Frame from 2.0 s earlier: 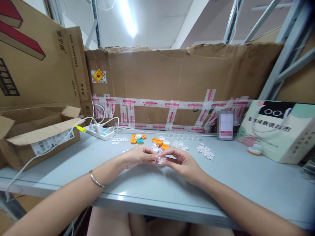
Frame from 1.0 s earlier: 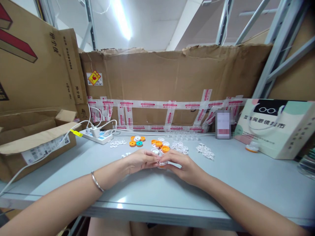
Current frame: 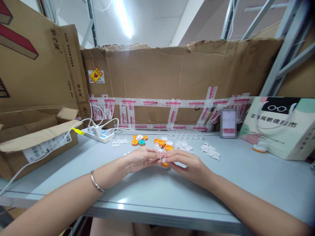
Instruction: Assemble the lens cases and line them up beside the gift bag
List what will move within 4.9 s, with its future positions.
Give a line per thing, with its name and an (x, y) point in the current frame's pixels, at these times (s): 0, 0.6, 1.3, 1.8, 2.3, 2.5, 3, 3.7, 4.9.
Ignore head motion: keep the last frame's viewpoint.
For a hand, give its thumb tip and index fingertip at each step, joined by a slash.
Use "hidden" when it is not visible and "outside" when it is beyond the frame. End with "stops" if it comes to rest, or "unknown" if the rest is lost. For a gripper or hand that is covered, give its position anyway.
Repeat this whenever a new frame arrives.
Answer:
white lens basket holder: (164, 160) (165, 158) (163, 159) (164, 157) (164, 154) (165, 154) (167, 149) (162, 143) (166, 148)
left hand: (165, 157)/(166, 157) (165, 156)/(167, 156) (166, 157)/(166, 158) (167, 161)/(166, 156) (165, 153)/(166, 155) (167, 153)/(166, 155) (165, 151)/(167, 149) (158, 144)/(157, 145) (162, 151)/(161, 152)
right hand: (171, 164)/(164, 165) (172, 161)/(163, 155) (173, 162)/(164, 162) (173, 161)/(164, 161) (170, 157)/(164, 154) (169, 156)/(164, 153) (169, 149)/(171, 147) (175, 141)/(176, 141) (173, 145)/(169, 139)

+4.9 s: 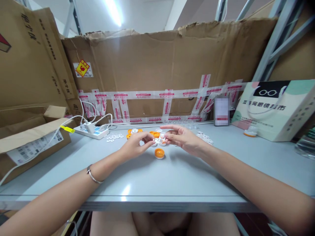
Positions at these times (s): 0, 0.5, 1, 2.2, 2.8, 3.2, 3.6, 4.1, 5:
white lens basket holder: (158, 140) (157, 139) (157, 139) (159, 145) (162, 142) (159, 148) stops
small white basket flap: (164, 139) (161, 138) (159, 139) (160, 144) hidden hidden hidden hidden hidden
left hand: (155, 142)/(155, 144) (154, 141)/(153, 142) (154, 141)/(154, 143) (160, 144)/(157, 148) (163, 159)/(159, 146) (162, 157)/(160, 152) stops
right hand: (165, 136)/(161, 130) (161, 140)/(160, 136) (159, 143)/(157, 139) (156, 149)/(161, 145) (160, 140)/(159, 139) (159, 147)/(155, 147) (158, 148)/(156, 148) (158, 149)/(156, 149) (157, 151)/(156, 150)

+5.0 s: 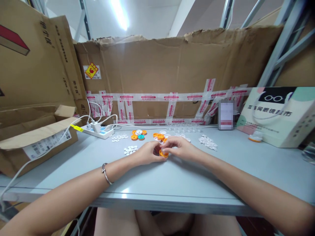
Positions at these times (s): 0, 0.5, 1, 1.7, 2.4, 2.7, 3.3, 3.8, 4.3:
orange lens case cap: (164, 154) (163, 153) (162, 142) (164, 137) (165, 140) (163, 142) (161, 138) (162, 138) (163, 141)
white lens basket holder: (164, 149) (163, 148) (161, 137) (165, 133) (166, 135) (165, 138) (163, 133) stops
clear lens case cup: hidden (197, 125) (199, 118) (165, 128) (166, 133) (166, 136) (163, 131) stops
left hand: (167, 159)/(163, 153) (167, 159)/(163, 152) (165, 147)/(163, 141) (167, 140)/(162, 135) (166, 142)/(163, 138) (168, 145)/(163, 140) (166, 141)/(160, 137) (164, 142)/(161, 138) (162, 146)/(158, 143)
right hand: (162, 152)/(161, 151) (198, 123)/(197, 120) (196, 119)/(200, 116) (168, 127)/(168, 125) (167, 134)/(168, 132) (165, 136)/(171, 136) (167, 130)/(167, 131) (165, 145)/(162, 127) (162, 147)/(162, 130)

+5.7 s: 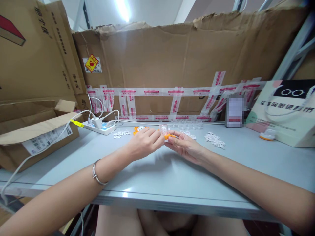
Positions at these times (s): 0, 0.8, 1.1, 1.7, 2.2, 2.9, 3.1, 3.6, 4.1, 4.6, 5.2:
orange lens case cap: (167, 138) (166, 137) (166, 136) (167, 137) (166, 137) (165, 137) (164, 138) (164, 136) (166, 137) (166, 137) (163, 143)
white lens basket holder: (164, 131) (160, 134) (160, 134) (162, 133) (162, 133) (163, 134) (163, 134) (163, 131) (164, 132) (164, 133) (162, 139)
left hand: (163, 141)/(157, 142) (166, 143)/(166, 135) (166, 143)/(163, 138) (167, 141)/(166, 138) (166, 142)/(166, 139) (166, 142)/(163, 138) (166, 143)/(165, 139) (165, 139)/(167, 133) (165, 140)/(166, 136) (166, 139)/(165, 134) (163, 131)/(160, 130)
right hand: (168, 138)/(167, 134) (168, 136)/(163, 138) (168, 136)/(164, 138) (167, 135)/(162, 136) (166, 138)/(162, 137) (167, 138)/(162, 137) (167, 138)/(162, 136) (167, 137)/(165, 133) (166, 139)/(165, 133) (164, 141)/(160, 136) (160, 146)/(157, 143)

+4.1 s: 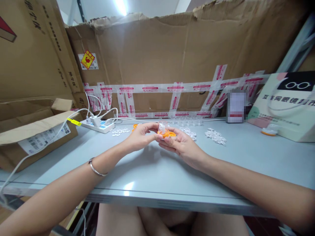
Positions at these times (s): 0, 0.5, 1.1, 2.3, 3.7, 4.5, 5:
orange lens case cap: (164, 134) (164, 134) (161, 140) (162, 138) (163, 142) (161, 140) (164, 139)
white lens basket holder: (162, 129) (162, 130) (160, 136) (135, 140) (160, 141) (159, 135) (161, 136)
clear lens case cup: (162, 128) (162, 128) (157, 127) hidden hidden (154, 126) (161, 133)
left hand: (163, 137)/(165, 133) (164, 136)/(163, 131) (161, 128)/(158, 127) (138, 145)/(139, 144) (159, 143)/(157, 146) (157, 128)/(159, 123) (161, 134)/(166, 128)
right hand: (164, 136)/(163, 130) (162, 139)/(158, 134) (158, 143)/(155, 141) (160, 144)/(157, 134) (159, 148)/(154, 140) (158, 143)/(155, 142) (159, 144)/(156, 141)

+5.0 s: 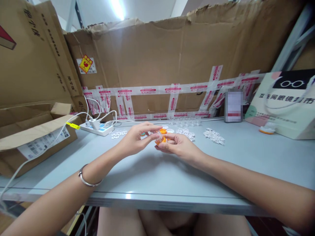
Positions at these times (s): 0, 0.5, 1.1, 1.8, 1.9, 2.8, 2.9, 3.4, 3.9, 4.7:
orange lens case cap: (161, 141) (158, 144) (170, 125) (256, 125) (283, 132) stops
white lens basket holder: (159, 138) (157, 138) (172, 119) (257, 119) (281, 126) stops
clear lens case cup: (158, 135) (157, 137) (172, 118) (257, 118) (282, 124) (284, 126) stops
small white disc: hidden hidden hidden hidden hidden hidden hidden (118, 135) (167, 155) (169, 155)
left hand: (159, 136)/(164, 130) (157, 137)/(166, 133) (150, 127)/(155, 122) (152, 131)/(157, 132) (152, 132)/(157, 133) (125, 120)/(126, 120) (123, 126)/(123, 126) (117, 136)/(118, 136) (169, 155)/(170, 157) (139, 133)/(141, 135)
right hand: (157, 146)/(154, 142) (159, 144)/(155, 143) (171, 125)/(168, 125) (245, 125)/(247, 123) (273, 134)/(285, 136) unknown

